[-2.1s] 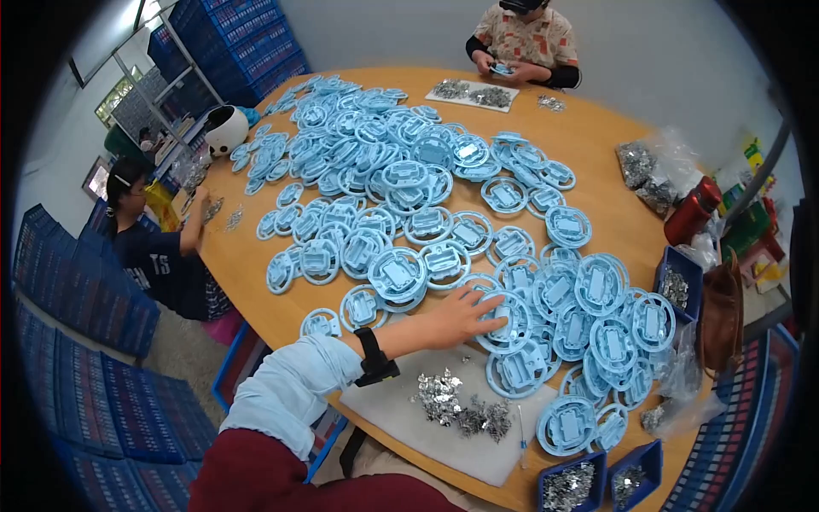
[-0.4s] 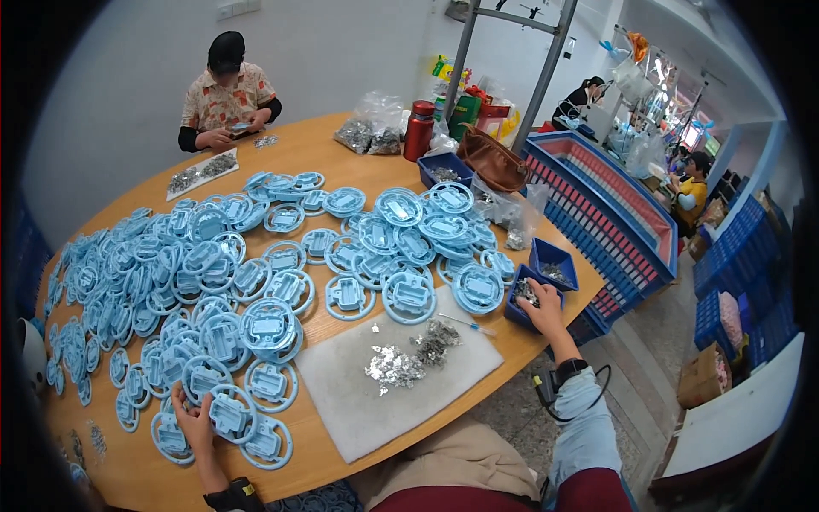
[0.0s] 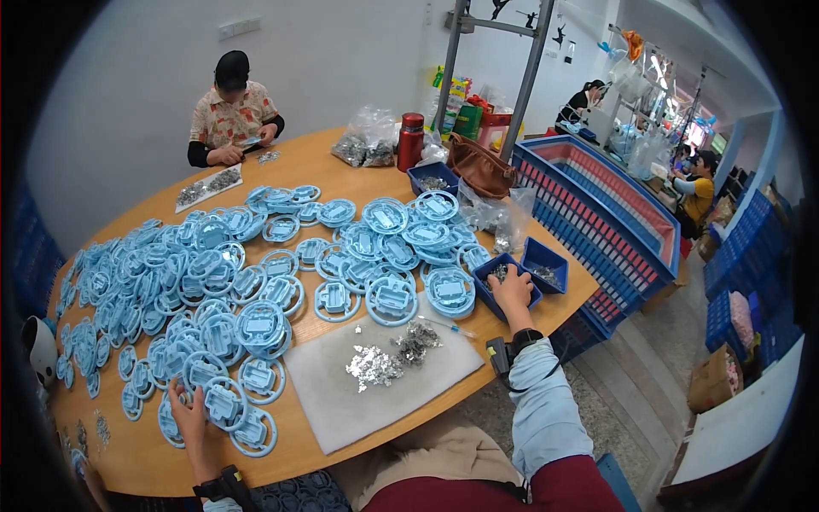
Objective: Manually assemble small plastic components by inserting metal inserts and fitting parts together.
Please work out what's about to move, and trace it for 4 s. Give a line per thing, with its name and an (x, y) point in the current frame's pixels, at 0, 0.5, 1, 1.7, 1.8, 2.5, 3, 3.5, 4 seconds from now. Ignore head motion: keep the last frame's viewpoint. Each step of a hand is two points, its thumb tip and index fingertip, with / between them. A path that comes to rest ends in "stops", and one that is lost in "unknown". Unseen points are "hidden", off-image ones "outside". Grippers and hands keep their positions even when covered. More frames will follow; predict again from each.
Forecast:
handful of metal inserts: hidden hidden hidden (518, 259) (516, 254) (317, 379) (325, 382) stops
left hand: (196, 390)/(174, 378) (234, 406)/(225, 396) (292, 434)/(286, 431) (403, 390)/(354, 362) (409, 385)/(363, 356) (292, 388)/(291, 371) (323, 393)/(307, 372) (319, 385)/(302, 362) (269, 397)/(253, 383)
right hand: (492, 280)/(511, 269) (491, 271)/(499, 265) (507, 252)/(506, 256) (523, 241)/(515, 243) (520, 233)/(510, 236) (309, 368)/(307, 365) (331, 368)/(309, 364) (549, 276)/(547, 265) (542, 268)/(542, 260)

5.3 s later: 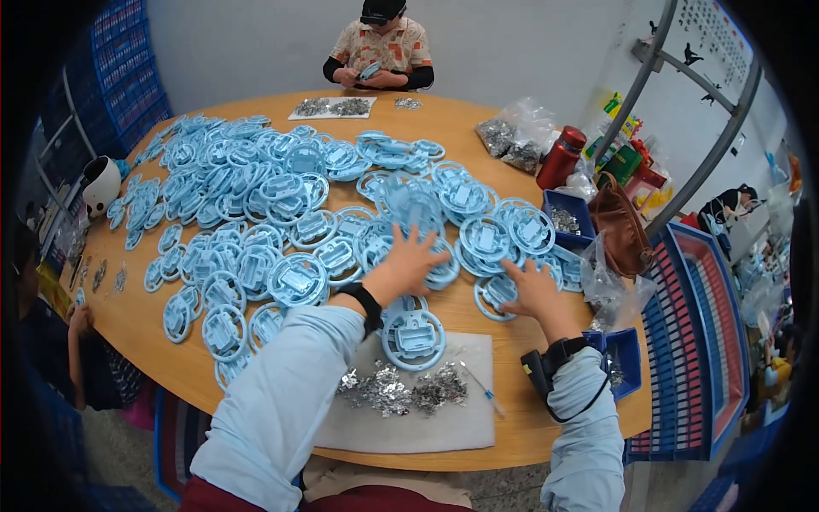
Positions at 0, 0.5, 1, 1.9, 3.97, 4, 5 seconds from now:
light blue plastic wheel: (413, 338) (413, 338) (417, 301) (344, 390) (294, 428) (297, 428) (350, 421)
light blue plastic wheel: hidden (380, 309) (361, 270) hidden hidden hidden hidden
small thin screwdriver: (485, 390) (485, 390) (485, 390) (485, 390) (346, 387) (350, 388) (356, 393)
heap of light blue plastic wheels: (458, 228) (400, 218) stops
left hand: (422, 296)/(448, 256) (342, 284)/(343, 242) (347, 274)/(345, 260) (312, 375)/(316, 355) (273, 418)/(281, 414) (276, 417)/(285, 413) (340, 418)/(347, 400)
right hand: (506, 309)/(507, 265) (409, 268)/(420, 223) (432, 296)/(427, 275) (367, 387)/(369, 358) (338, 404)/(341, 399) (339, 404)/(343, 399) (355, 405)/(354, 398)

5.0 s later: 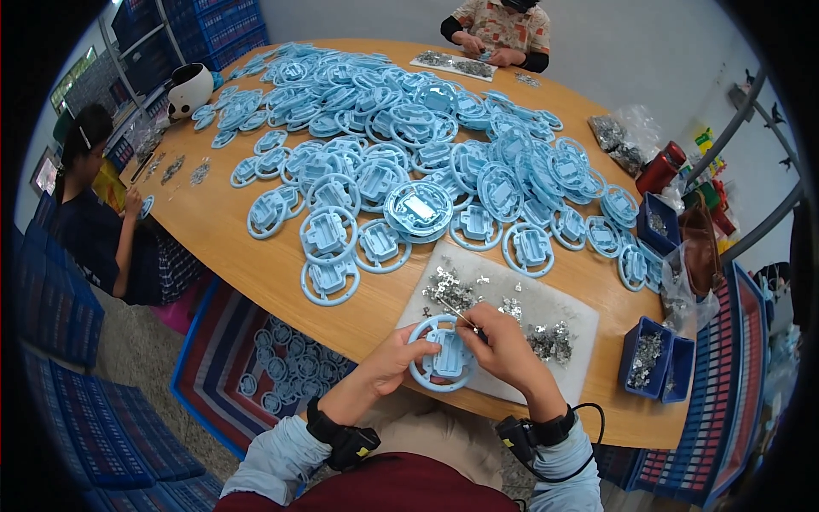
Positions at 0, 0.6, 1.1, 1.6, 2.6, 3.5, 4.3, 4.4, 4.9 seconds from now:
light blue plastic wheel: (442, 353) (433, 356) (435, 350) (426, 372) (431, 331) (419, 332) (417, 332) (418, 330) (405, 268)
small thin screwdriver: (466, 321) (445, 319) (454, 328) (441, 355) (470, 308) (410, 335) (403, 366) (402, 370) (397, 392)
left hand: (439, 346)/(447, 330) (434, 331)/(441, 332) (432, 329)/(440, 328) (409, 361)/(421, 353) (426, 331)/(431, 315) (414, 322)/(419, 309) (409, 323)/(417, 312) (412, 321)/(418, 310) (409, 260)/(408, 249)
right hand: (463, 332)/(464, 326) (448, 335)/(446, 327) (453, 334)/(452, 319) (438, 360)/(443, 330) (456, 314)/(458, 314) (430, 340)/(427, 312) (445, 354)/(432, 323) (443, 353)/(432, 320) (384, 411)/(389, 393)

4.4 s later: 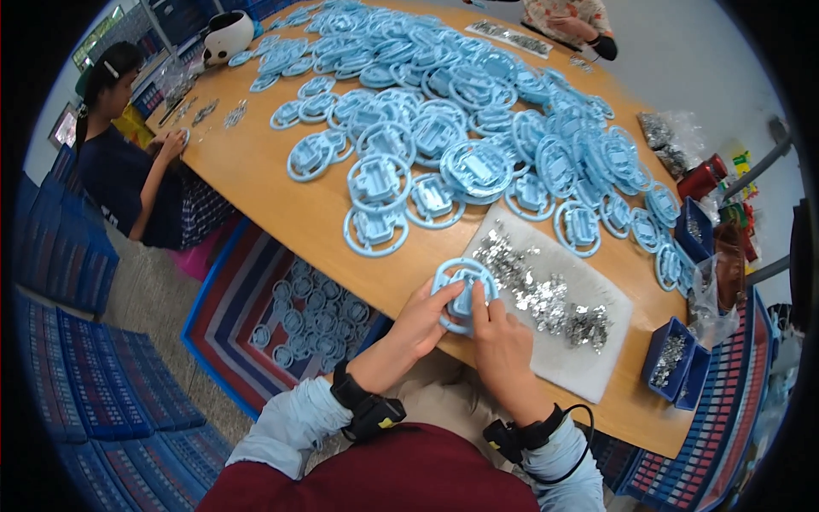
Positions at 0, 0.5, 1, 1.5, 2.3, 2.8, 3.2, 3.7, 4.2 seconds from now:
light blue plastic wheel: (463, 294) (463, 227) (506, 218) (485, 224) (485, 308) (487, 328) (483, 331) (463, 318) (471, 317)
small thin screwdriver: (454, 333) (449, 354) (444, 339) (475, 354) (524, 299) (531, 308) (530, 316) (594, 296) (546, 314)
left hand: (458, 284)/(464, 274) (469, 219)/(467, 208) (513, 219)/(508, 185) (492, 216)/(487, 201) (481, 288)/(488, 282) (485, 301)/(489, 304) (487, 305)/(491, 305) (464, 289)/(470, 291) (470, 290)/(478, 293)
right hand: (486, 321)/(480, 285) (423, 377)/(427, 358) (432, 349)/(429, 371) (459, 361)/(445, 383) (513, 297)/(508, 281) (518, 309)/(506, 295) (517, 315)/(505, 300) (582, 303)/(581, 298) (528, 316)/(526, 301)

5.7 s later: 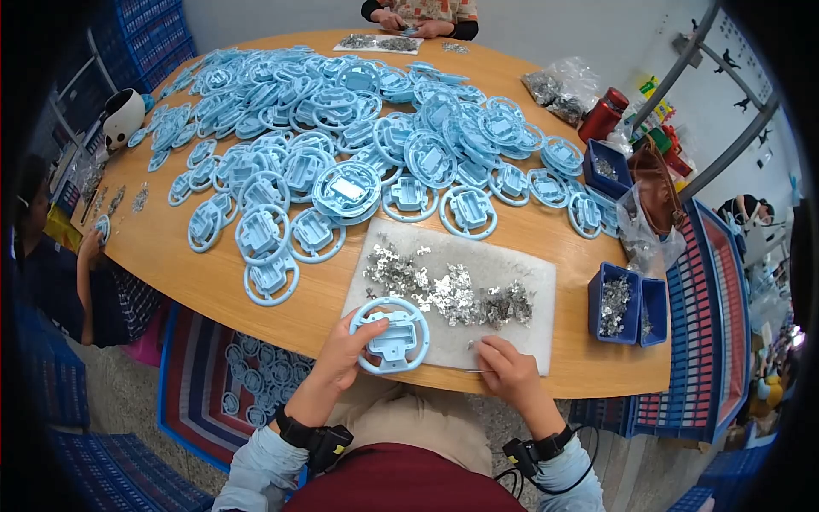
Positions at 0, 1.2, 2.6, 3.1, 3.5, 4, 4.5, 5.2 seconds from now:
light blue plastic wheel: (389, 335) (402, 329) (412, 342) (407, 344) (404, 340) (402, 347) (355, 370) hidden
light blue plastic wheel: (262, 233) (262, 233) (262, 233) (262, 233) (262, 233) (262, 233) (262, 233) (265, 340)
small thin screwdriver: hidden (445, 326) (442, 300) (423, 323) (439, 332) (432, 321) hidden hidden
left hand: (383, 318)/(384, 311) (395, 316)/(399, 311) (399, 316)/(413, 317) (400, 312)/(411, 321) (397, 309)/(408, 315) (397, 316)/(410, 320) (348, 355)/(359, 349) (254, 348)/(270, 345)
right hand: (483, 358)/(480, 349) (434, 324)/(432, 316) (418, 321)/(410, 289) (419, 333)/(407, 315) (421, 333)/(415, 312) (419, 335)/(424, 303) (361, 362)/(363, 328) (293, 373)/(294, 368)

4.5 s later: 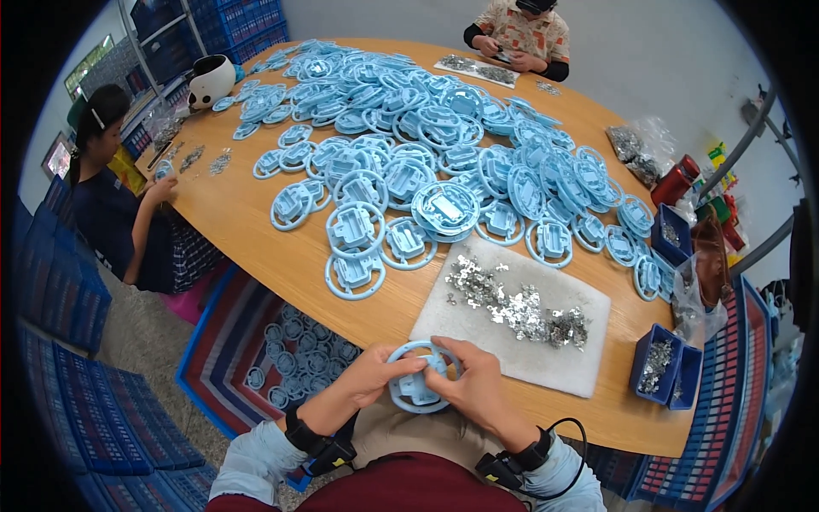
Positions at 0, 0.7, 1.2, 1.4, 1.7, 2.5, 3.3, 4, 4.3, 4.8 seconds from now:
light blue plastic wheel: (354, 229) (336, 329) (355, 340) (378, 342) (381, 334) (398, 337) (439, 347) (444, 352) stops
small thin screwdriver: hidden hidden (463, 300) (449, 299) (474, 338) (477, 320) (475, 337) (471, 344) (481, 332) (483, 332)
left hand: (419, 361)/(428, 358) (318, 334)/(333, 334) (351, 340)/(350, 322) (373, 339)/(374, 320) (378, 334)/(379, 313) (395, 326)/(397, 317) (437, 327)/(444, 325) (450, 328)/(454, 330) (449, 334)/(451, 333) (447, 345)/(453, 336)
right hand: (431, 370)/(439, 340) (352, 367)/(355, 361) (468, 305)/(464, 295) (459, 305)/(457, 294) (482, 336)/(476, 329) (476, 326)/(477, 316) (464, 335)/(463, 323) (465, 350)/(464, 330) (467, 345)/(468, 324) (463, 345)/(462, 331)

